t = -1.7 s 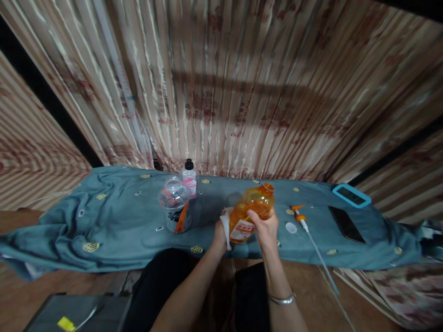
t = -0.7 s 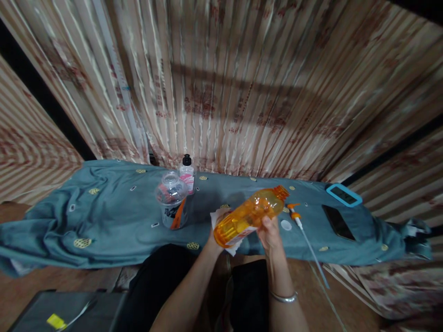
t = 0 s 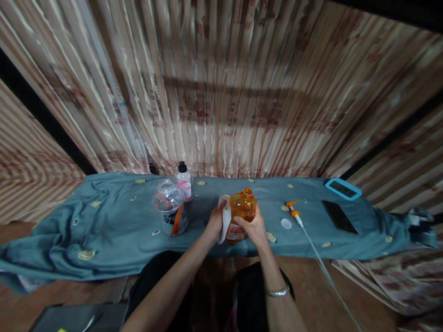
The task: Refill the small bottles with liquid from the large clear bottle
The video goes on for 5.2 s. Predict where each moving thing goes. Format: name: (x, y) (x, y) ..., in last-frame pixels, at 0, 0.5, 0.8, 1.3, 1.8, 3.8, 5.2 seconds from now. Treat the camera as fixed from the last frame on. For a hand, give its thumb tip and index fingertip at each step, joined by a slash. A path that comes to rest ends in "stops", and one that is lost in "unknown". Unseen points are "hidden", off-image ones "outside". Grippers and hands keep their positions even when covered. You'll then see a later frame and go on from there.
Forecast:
orange translucent bottle: (242, 212) (242, 214) (243, 214) (255, 214) (251, 210) hidden (252, 211)
white tissue: (225, 218) (219, 221) (204, 223) stops
orange pump dispenser with tube: (296, 215) (296, 215) (296, 215) (296, 215) (296, 215) (384, 176) (267, 188)
left hand: (229, 199)/(235, 205) (222, 204)/(224, 210) (223, 213)/(218, 201) (222, 234)/(226, 226) (250, 230)/(243, 206) unknown
right hand: (239, 210)/(241, 202) (235, 225)/(240, 218) (237, 223)/(243, 217) (251, 221)/(257, 217) (244, 222)/(248, 215) (360, 175)/(352, 177) (263, 198)/(263, 187)

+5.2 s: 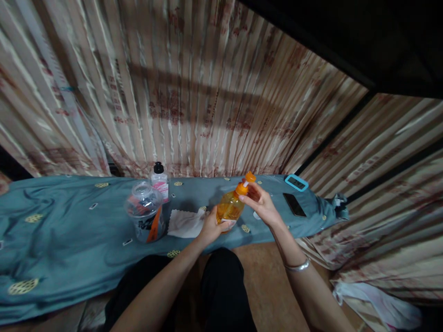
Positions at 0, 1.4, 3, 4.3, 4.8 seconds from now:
right hand: (239, 196)/(239, 186) (238, 193)/(236, 188) (238, 195)/(238, 190) (259, 257)/(260, 250) (236, 197)/(238, 187)

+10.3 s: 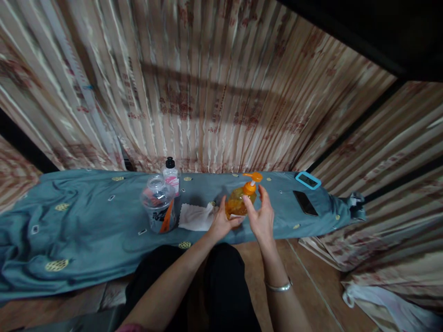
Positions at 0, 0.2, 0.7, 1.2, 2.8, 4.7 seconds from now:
white tissue: (196, 217) (196, 217) (196, 217) (214, 238) (240, 184) (248, 216)
left hand: (243, 220)/(230, 196) (247, 223)/(234, 196) (228, 206)/(215, 187) (229, 205)/(218, 187) (244, 217)/(238, 201) (243, 215)/(232, 198)
right hand: (246, 198)/(259, 186) (241, 219)/(252, 200) (206, 240)/(211, 226) (212, 238)/(215, 234) (242, 174)/(239, 175) (235, 217)/(236, 212)

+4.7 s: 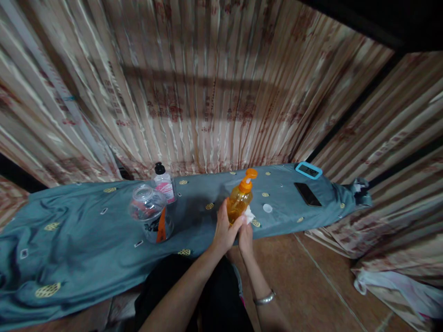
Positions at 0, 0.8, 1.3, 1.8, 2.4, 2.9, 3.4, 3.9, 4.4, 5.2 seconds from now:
orange translucent bottle: (239, 202) (233, 202) (219, 195) (212, 191) (238, 191) (250, 174) stops
white tissue: (248, 216) (235, 220) (226, 224) (220, 231) (220, 231) (220, 231) (220, 231) (220, 231) (225, 208) (207, 220)
orange pump dispenser with tube: (248, 181) (242, 180) (213, 165) (210, 165) (249, 169) (257, 152) stops
left hand: (242, 216)/(230, 199) (239, 213)/(229, 197) (226, 201)/(215, 193) (220, 199)/(208, 189) (239, 209)/(223, 186) (226, 209)/(215, 190) (217, 214)/(209, 195) (215, 216)/(208, 200) (210, 242)/(206, 225) (206, 242)/(202, 224)

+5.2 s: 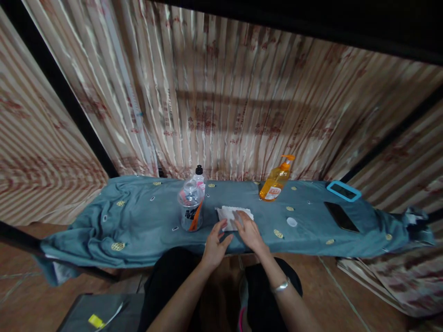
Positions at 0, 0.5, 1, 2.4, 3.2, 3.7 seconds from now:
white tissue: (234, 217) (225, 218) (243, 218) stops
small clear bottle with pink label and black cap: (199, 181) (200, 180) (237, 187) (240, 204) stops
left hand: (232, 236)/(228, 220) (232, 230)/(219, 215) (231, 225)/(218, 210) (242, 216)/(237, 205) stops
right hand: (231, 220)/(232, 212) (198, 178)/(201, 173) (241, 182)/(243, 178) (239, 194)/(241, 192) (244, 195)/(245, 188) (241, 194)/(241, 188)

